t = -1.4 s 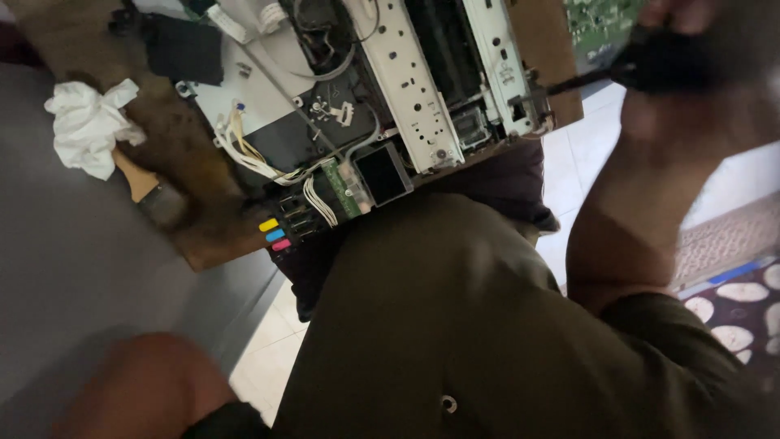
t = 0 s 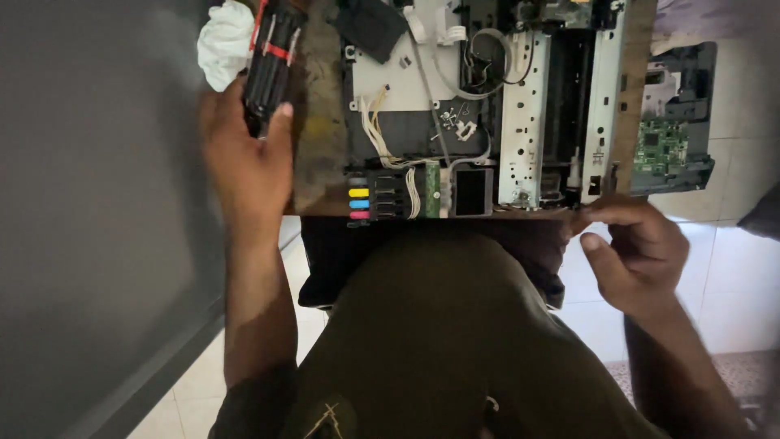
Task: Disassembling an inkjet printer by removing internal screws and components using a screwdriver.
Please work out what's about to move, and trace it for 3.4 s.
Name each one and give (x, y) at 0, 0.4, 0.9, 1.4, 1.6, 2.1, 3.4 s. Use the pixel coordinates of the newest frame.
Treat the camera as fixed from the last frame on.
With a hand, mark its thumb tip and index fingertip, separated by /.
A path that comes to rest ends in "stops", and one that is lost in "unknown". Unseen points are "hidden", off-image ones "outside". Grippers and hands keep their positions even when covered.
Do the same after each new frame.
black and red multi-bit screwdriver: (273, 63) (303, 68) (277, 43) stops
opened inkjet printer chassis: (481, 83) (481, 83) (481, 83) (481, 83) (484, 79) (483, 82) (545, 132)
left hand: (283, 109)/(261, 77) (310, 104)/(274, 88) (291, 83)/(261, 82) (348, 172)/(358, 153) (369, 179)/(368, 152) (364, 189)/(361, 186) (369, 97)/(385, 55)
right hand: (583, 235)/(585, 218) (527, 278)/(518, 260) (513, 253)/(505, 229) (522, 257)/(515, 226) (516, 261)/(510, 232) (455, 245)/(466, 215) (658, 257)/(648, 217)

